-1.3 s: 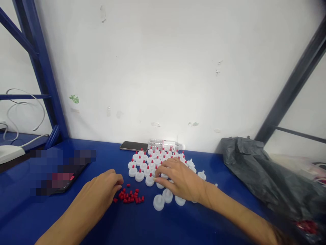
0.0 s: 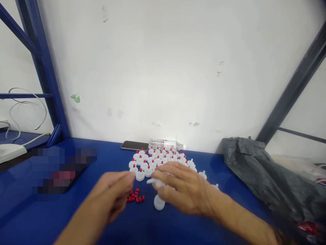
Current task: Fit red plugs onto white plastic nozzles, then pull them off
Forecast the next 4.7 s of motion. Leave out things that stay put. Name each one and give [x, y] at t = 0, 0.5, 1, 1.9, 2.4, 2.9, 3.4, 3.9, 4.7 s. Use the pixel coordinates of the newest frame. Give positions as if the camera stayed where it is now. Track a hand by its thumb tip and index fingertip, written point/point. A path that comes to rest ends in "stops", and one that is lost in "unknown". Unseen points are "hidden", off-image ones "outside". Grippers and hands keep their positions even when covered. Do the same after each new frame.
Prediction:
white plastic nozzle: [157, 182] [153, 181] [149, 180] stops
white plastic nozzle: hidden hidden [156, 172] [150, 185] [161, 163] [160, 167] [159, 171] stops
right hand: [160, 191]/[160, 196] [151, 192]/[144, 182] [159, 172]/[155, 171] [152, 195]/[142, 168] [161, 170]/[154, 157] [160, 166]/[160, 164] [158, 169]/[158, 168] [171, 150]/[171, 154] [180, 152]/[180, 153]

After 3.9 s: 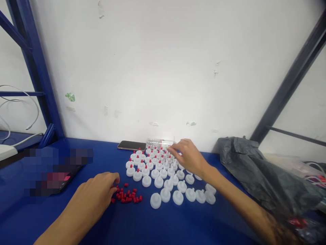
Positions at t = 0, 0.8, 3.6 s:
white plastic nozzle: hidden [174, 154] [181, 154]
left hand: [112, 187]/[114, 188] [120, 172]/[121, 176] unknown
right hand: [168, 150]/[169, 154] [177, 152]/[177, 152] [179, 154]/[181, 154]

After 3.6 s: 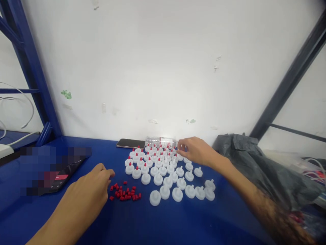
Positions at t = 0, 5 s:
white plastic nozzle: [180, 151] [180, 141]
right hand: [178, 151]/[180, 152] [179, 141]/[176, 139]

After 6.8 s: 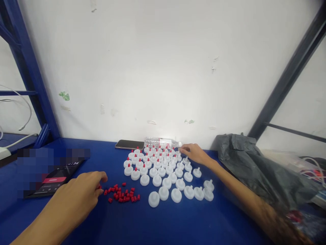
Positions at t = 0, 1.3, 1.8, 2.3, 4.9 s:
white plastic nozzle: hidden [160, 190] [160, 192] [180, 145] hidden
left hand: [96, 186]/[103, 182] [138, 204]/[156, 191] [144, 207]/[151, 210] [90, 164]/[91, 170] unknown
right hand: [181, 149]/[181, 151] [151, 209]/[144, 179] [154, 214]/[143, 183] [178, 142]/[178, 142] unknown

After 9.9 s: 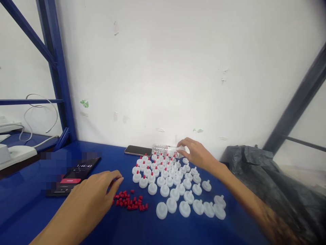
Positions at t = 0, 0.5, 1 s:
white plastic nozzle: [181, 150] [155, 186] [183, 143]
right hand: [179, 151]/[177, 149] [157, 198]/[142, 179] [183, 146]/[177, 142]

